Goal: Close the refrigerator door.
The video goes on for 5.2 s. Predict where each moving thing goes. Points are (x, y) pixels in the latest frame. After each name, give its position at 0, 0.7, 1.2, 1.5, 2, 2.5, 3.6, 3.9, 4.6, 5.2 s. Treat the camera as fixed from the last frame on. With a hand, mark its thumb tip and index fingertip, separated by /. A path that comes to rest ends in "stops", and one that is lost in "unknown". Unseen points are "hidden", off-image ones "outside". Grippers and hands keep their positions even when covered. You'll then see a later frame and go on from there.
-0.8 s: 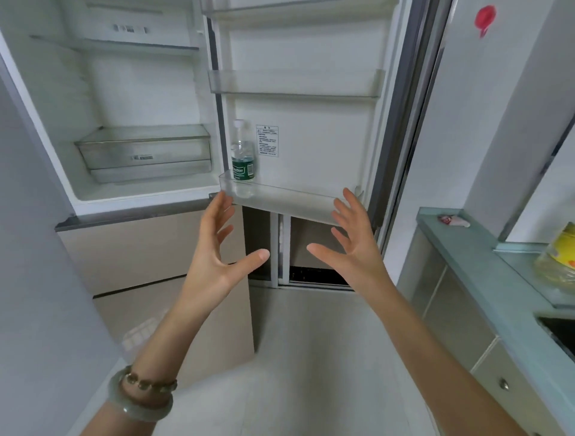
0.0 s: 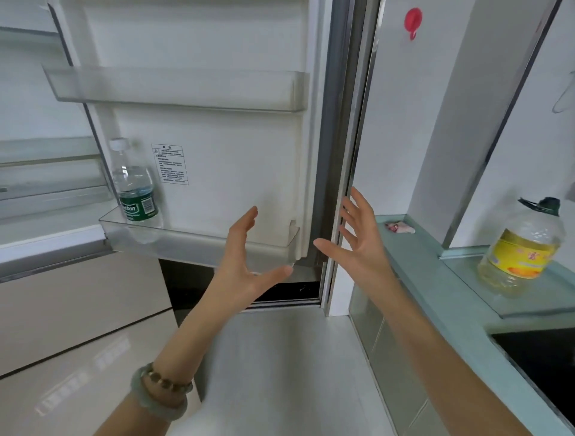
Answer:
beige upper refrigerator door: (208, 135) (225, 136) (220, 141) (220, 143) (207, 160) (34, 189) outside outside outside outside
left hand: (295, 267)/(258, 205) (312, 261)/(290, 228) (303, 268)/(286, 235) (294, 279)/(263, 234) (274, 289)/(208, 237) (107, 342)/outside outside outside outside outside
right hand: (312, 242)/(346, 189) (323, 207)/(343, 167) (315, 210)/(339, 168) (321, 212)/(337, 175) (281, 241)/(292, 191) (129, 293)/(97, 251) outside outside outside outside

